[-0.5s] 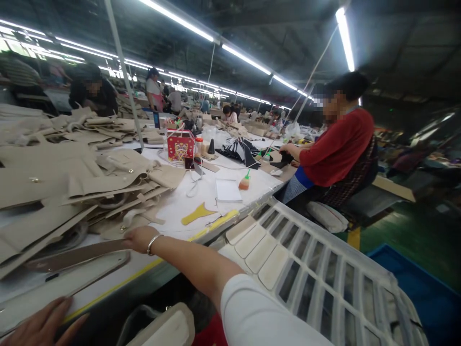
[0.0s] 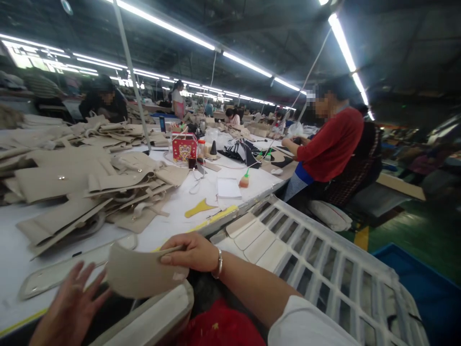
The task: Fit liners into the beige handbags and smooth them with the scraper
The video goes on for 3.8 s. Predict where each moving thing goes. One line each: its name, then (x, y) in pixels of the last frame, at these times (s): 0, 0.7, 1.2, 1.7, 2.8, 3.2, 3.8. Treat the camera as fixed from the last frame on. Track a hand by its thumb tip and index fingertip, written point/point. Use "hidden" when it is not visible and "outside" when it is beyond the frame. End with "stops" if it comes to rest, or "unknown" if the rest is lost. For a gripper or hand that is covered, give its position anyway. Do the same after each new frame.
beige oval base panel with studs: (146, 272) (128, 333) (125, 332) (122, 332) (128, 327) (127, 330) (124, 332)
beige handbag with handle: (153, 316) (153, 316) (153, 316) (153, 316) (153, 316) (153, 316) (129, 332)
left hand: (92, 277)/(97, 261) outside outside outside outside outside (179, 316)/(171, 277)
right hand: (163, 260)/(161, 255) (181, 287)/(190, 296) (178, 285)/(188, 291) (179, 283)/(189, 290) (170, 287)/(185, 294) (169, 288)/(184, 293) (177, 286)/(188, 290)

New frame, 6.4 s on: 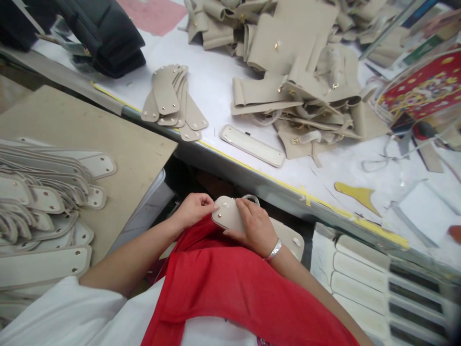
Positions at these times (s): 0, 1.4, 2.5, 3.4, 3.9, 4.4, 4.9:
beige oval base panel with studs: (256, 227) (258, 227) (251, 227) (256, 229) (249, 226) (256, 228) (264, 231)
beige handbag with handle: (254, 232) (255, 231) (246, 234) (251, 235) (244, 233) (249, 236) (257, 236)
left hand: (220, 207)/(213, 210) (220, 207)/(217, 202) (232, 240)/(251, 206) (241, 241)/(257, 222) (241, 214)/(246, 195) (246, 230)/(250, 201) (250, 246)/(258, 213)
right hand: (225, 232)/(235, 200) (236, 234)/(244, 204) (244, 249)/(255, 210) (269, 234)/(271, 220) (250, 221)/(253, 215) (266, 245)/(275, 219) (270, 253)/(280, 222)

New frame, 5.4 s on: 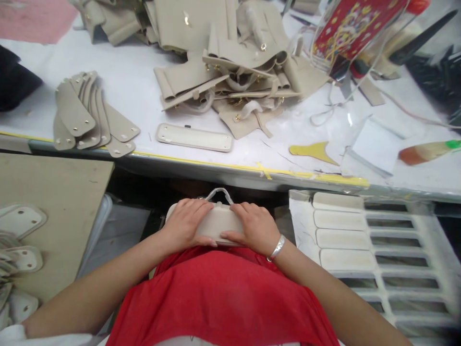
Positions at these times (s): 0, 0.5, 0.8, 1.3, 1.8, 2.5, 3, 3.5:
left hand: (216, 245)/(212, 208) (216, 234)/(212, 208) (214, 216)/(211, 210) (213, 213)/(210, 210) (206, 248)/(214, 211) (209, 248)/(215, 210) (209, 248)/(214, 208) (207, 240)/(214, 210)
right hand: (222, 235)/(232, 212) (219, 216)/(230, 211) (219, 216)/(230, 212) (217, 227)/(230, 207) (218, 251)/(220, 209) (217, 249)/(219, 210) (213, 247)/(217, 209) (215, 248)/(215, 208)

